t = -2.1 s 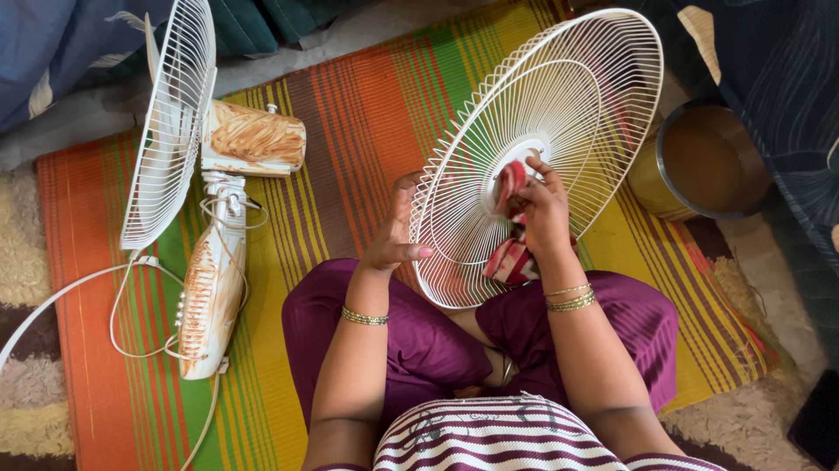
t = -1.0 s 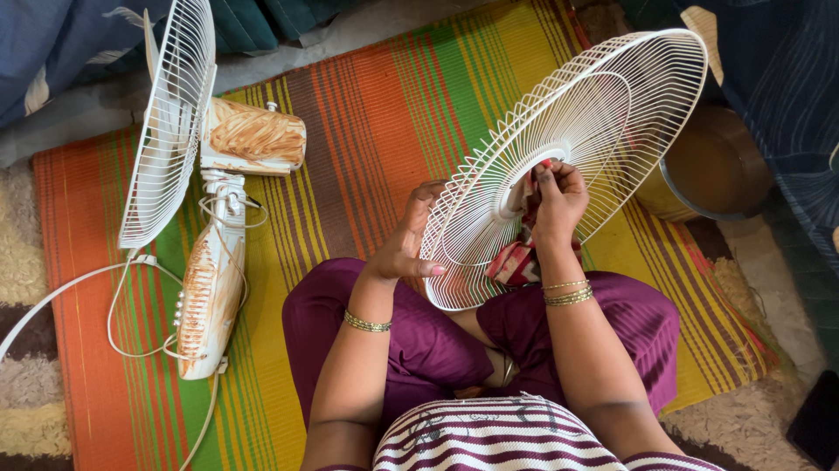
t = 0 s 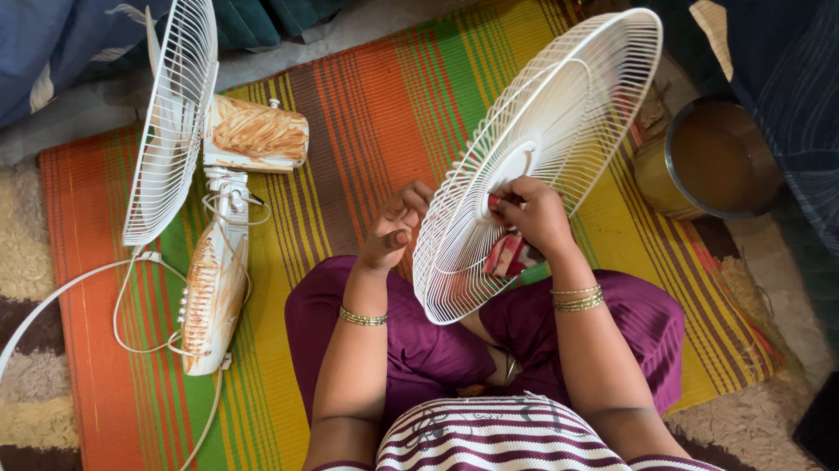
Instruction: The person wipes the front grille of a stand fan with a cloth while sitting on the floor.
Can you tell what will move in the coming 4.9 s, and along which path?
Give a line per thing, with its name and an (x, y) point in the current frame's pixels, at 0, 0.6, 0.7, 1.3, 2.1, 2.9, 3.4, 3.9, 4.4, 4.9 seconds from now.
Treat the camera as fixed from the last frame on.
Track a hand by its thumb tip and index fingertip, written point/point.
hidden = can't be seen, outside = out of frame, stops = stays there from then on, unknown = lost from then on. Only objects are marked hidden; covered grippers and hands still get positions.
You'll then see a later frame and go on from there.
white wire fan front grille: (531, 164) (506, 155) (505, 154) (498, 153) (504, 157) (526, 154) (541, 154) (552, 155) stops
red and white patterned cloth: (511, 246) (511, 235) (512, 236) (511, 238) (528, 222) (521, 215) (537, 209) (525, 226) (501, 260) (509, 255)
left hand: (405, 238)/(426, 218) (414, 230)/(445, 176) (415, 237)/(445, 176) (414, 281)/(437, 175) (432, 285)/(442, 181) (432, 293)/(463, 188) (435, 289)/(465, 196) (437, 294)/(473, 203) (437, 290)/(468, 199) (428, 273)/(467, 202)
right hand: (499, 206)/(501, 198) (477, 202)/(486, 195) (478, 200)/(486, 191) (473, 208)/(482, 198) (470, 207)/(481, 202) (464, 222)/(475, 219) (487, 204)/(503, 210) (461, 241)/(464, 234) (493, 204)/(504, 206) (507, 198)/(520, 196)

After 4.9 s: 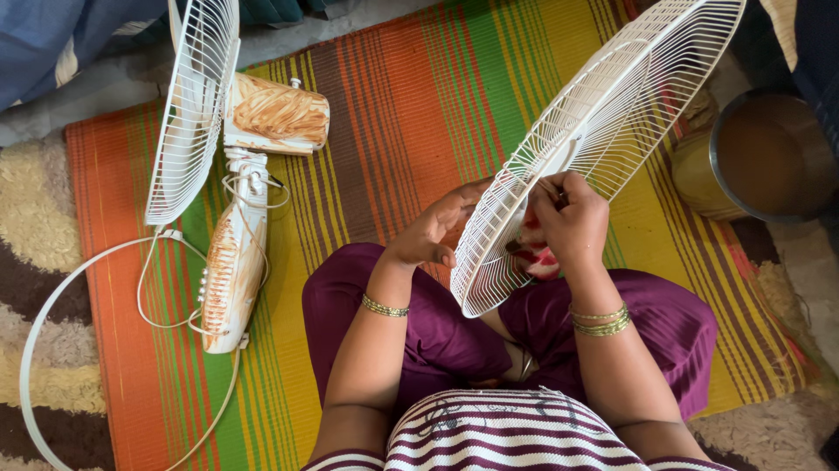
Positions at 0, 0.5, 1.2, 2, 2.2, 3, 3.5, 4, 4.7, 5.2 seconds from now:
white wire fan front grille: (587, 141) (590, 143) (588, 149) (580, 143) (580, 145) (587, 146) (576, 143) (570, 140) stops
red and white patterned cloth: (534, 246) (526, 255) (565, 214) (571, 227) (529, 227) (531, 243) (537, 239) (549, 234) (549, 215) (525, 222)
left hand: (449, 263)/(493, 190) (449, 258)/(492, 190) (436, 240)/(485, 192) (472, 246)/(475, 184) (464, 242)/(470, 177) (458, 243)/(454, 167) (447, 240)/(457, 157) (446, 237)/(452, 155) (446, 241)/(457, 158) (448, 235)/(449, 153)
right hand: (535, 187)/(549, 185) (521, 200)/(525, 192) (505, 204)/(506, 195) (521, 184)/(530, 183) (548, 173)/(553, 171) (460, 252)/(461, 226) (442, 251)/(452, 202) (467, 214)/(495, 167) (507, 180)/(526, 143) (543, 173)/(548, 172)

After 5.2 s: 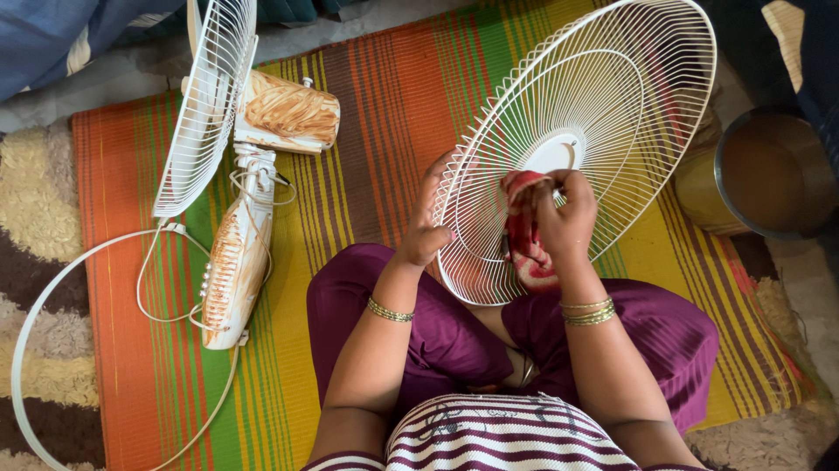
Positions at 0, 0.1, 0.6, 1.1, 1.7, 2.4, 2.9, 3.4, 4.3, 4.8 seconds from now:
white wire fan front grille: (572, 148) (570, 147) (568, 149) (582, 154) (575, 151) (581, 156) (569, 152) (553, 153) (497, 165) (539, 95)
red and white patterned cloth: (527, 229) (532, 229) (560, 222) (523, 248) (537, 228) (528, 235) (524, 257) (515, 260) (513, 249) (745, 256)
left hand: (451, 238)/(455, 158) (451, 237)/(453, 157) (449, 234)/(454, 156) (450, 246)/(462, 167) (448, 244)/(458, 163) (452, 247)/(466, 165) (446, 238)/(453, 158) (456, 205)/(447, 152) (433, 234)/(412, 182) (388, 227)/(370, 162)
right hand: (546, 182)/(550, 181) (559, 180)/(558, 190) (618, 169)/(604, 190) (450, 257)/(459, 196) (478, 218)/(524, 179) (475, 233)/(506, 184) (477, 246)/(487, 198) (458, 262)/(455, 222) (559, 215)/(574, 204) outside

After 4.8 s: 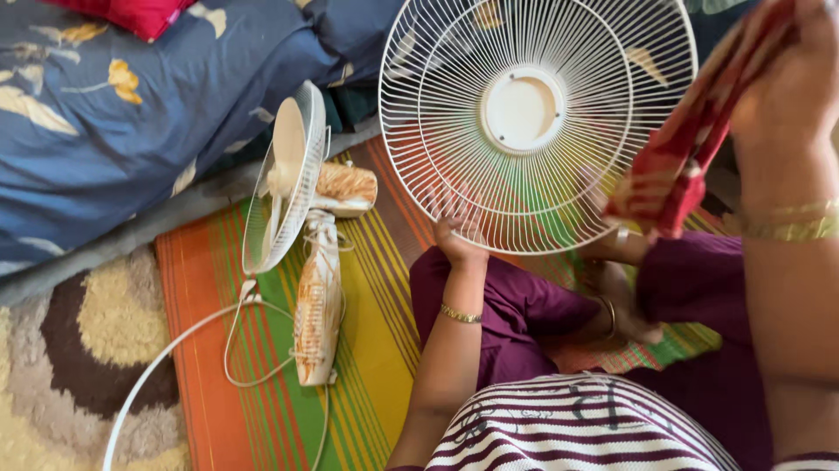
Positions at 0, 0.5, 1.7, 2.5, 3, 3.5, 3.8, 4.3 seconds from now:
white wire fan front grille: (535, 105) (548, 100) (506, 162) (516, 165) (517, 164) (516, 161) (522, 162) (525, 159)
red and white patterned cloth: (688, 131) (561, 68) (497, 220) (514, 219) (511, 212) (511, 202) (528, 227) (518, 201)
left hand: (459, 218)/(431, 186) (447, 231)/(431, 196) (477, 190)/(441, 170) (481, 154)/(460, 135) (460, 149)/(468, 134) (451, 152)/(481, 139) (480, 154)/(484, 134) (487, 154)/(497, 133)
right hand: (778, 15)/(810, 9) outside (478, 199)/(470, 168) (480, 207)/(479, 183) (491, 205)/(478, 181) (500, 193)/(481, 169) (513, 157)/(498, 137) (526, 169)/(489, 150)

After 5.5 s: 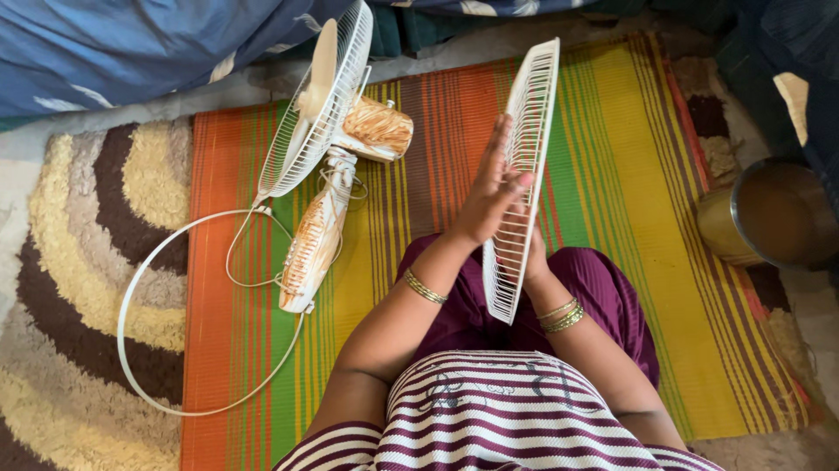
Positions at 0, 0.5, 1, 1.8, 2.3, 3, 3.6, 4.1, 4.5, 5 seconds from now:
white wire fan front grille: (520, 181) (518, 177) (518, 178) (518, 169) (532, 170) (515, 165) (498, 127) (511, 123) (510, 124) (527, 152)
red and white patterned cloth: (509, 229) (503, 245) (505, 259) (502, 211) (523, 254) (653, 199) (651, 204) (505, 159) (496, 198) (538, 178)
left hand: (525, 180)/(504, 118) (514, 174)/(502, 112) (507, 175)/(499, 115) (510, 158)/(505, 104) (530, 149)/(506, 89) (549, 84)/(512, 109) (506, 6)/(480, 43) (519, 39)/(513, 37) (532, 30)/(512, 50) (521, 114)/(490, 138)
right hand: (534, 201)/(497, 185) (534, 200)/(495, 174) (545, 204)/(495, 173) (492, 202)/(500, 167) (545, 191)/(534, 165) (776, 169)/(785, 169) (750, 154)/(768, 152) (530, 82)/(530, 59) (481, 183)/(493, 161) (528, 156)/(566, 117)

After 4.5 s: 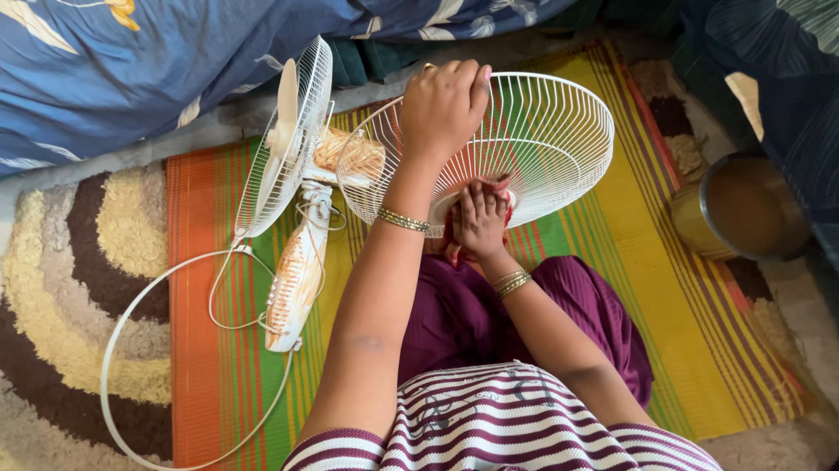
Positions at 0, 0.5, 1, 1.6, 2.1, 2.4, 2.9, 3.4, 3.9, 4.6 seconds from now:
white wire fan front grille: (478, 152) (500, 175) (565, 148) (572, 138) (546, 138) (526, 133) (512, 183) (520, 194) stops
red and white patterned cloth: (475, 220) (510, 203) (520, 214) (530, 194) (521, 189) (501, 201) (508, 237) (510, 245) (529, 249) (514, 244)
left hand: (487, 68)/(471, 85) (486, 146)/(459, 170) (489, 178)/(501, 181) (496, 192)/(504, 182) (466, 216)/(470, 204) (447, 219)/(454, 213) (427, 211)/(437, 209) (446, 194)/(444, 180) (522, 187)/(519, 193) (499, 224)/(469, 194)
right hand: (459, 206)/(468, 184) (498, 182)/(529, 145) (494, 142)/(501, 130) (497, 136)/(503, 125) (460, 163)/(463, 153) (451, 182)/(443, 162) (508, 217)/(514, 188) (513, 239)/(515, 212) (539, 221)/(545, 211) (518, 238)/(518, 220)

